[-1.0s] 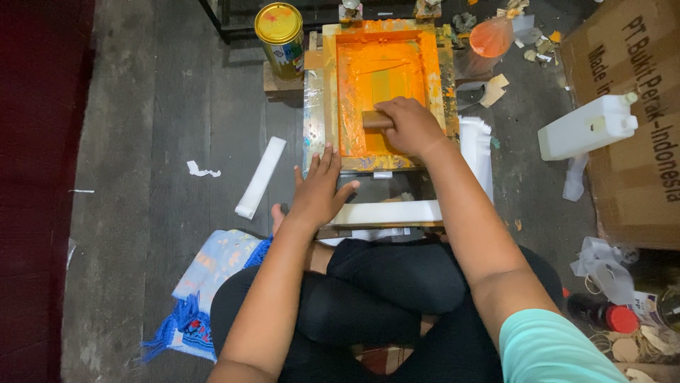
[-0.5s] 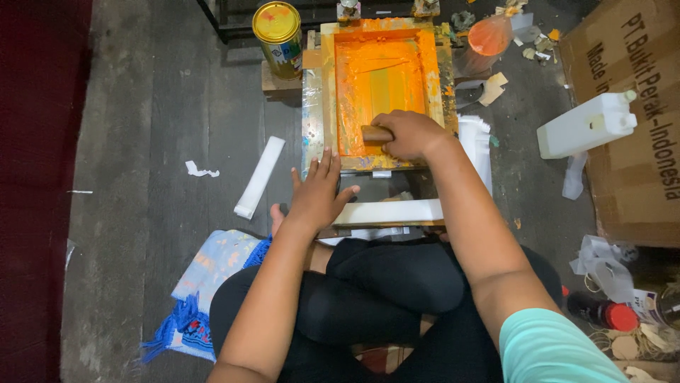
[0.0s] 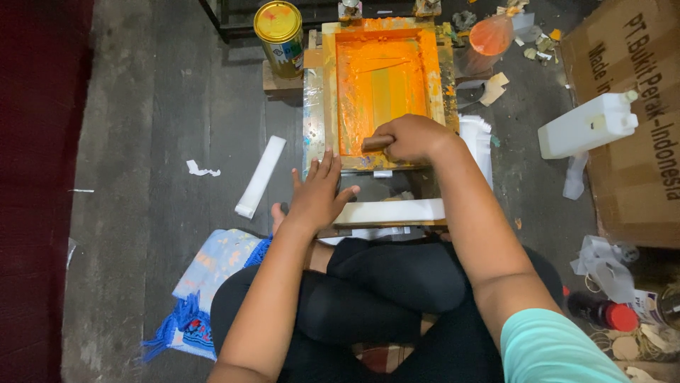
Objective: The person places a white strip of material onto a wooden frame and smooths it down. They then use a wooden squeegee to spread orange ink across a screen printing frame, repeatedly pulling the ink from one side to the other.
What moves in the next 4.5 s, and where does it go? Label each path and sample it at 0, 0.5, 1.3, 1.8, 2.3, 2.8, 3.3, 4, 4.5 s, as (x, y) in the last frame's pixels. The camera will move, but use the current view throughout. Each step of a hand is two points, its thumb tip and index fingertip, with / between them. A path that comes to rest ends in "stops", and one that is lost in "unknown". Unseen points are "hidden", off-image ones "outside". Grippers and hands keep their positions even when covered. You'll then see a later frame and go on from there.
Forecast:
wooden squeegee: (381, 143) (382, 115) (382, 142) (383, 112) (382, 134) (381, 141) (441, 154) (425, 152) (422, 149)
left hand: (359, 188)/(337, 157) (357, 176)/(337, 146) (358, 188)/(340, 158) (358, 178)/(337, 150) (360, 183)/(338, 154) (359, 184)/(340, 156) (356, 178)/(341, 158) (332, 181)/(326, 171) (332, 187)/(329, 192)
right hand: (390, 151)/(376, 141) (388, 125)/(378, 105) (398, 147)/(383, 148) (393, 118)/(382, 105) (389, 147)/(377, 127) (384, 149)/(382, 149) (451, 168)/(442, 144) (413, 172)/(423, 131) (412, 164)/(419, 130)

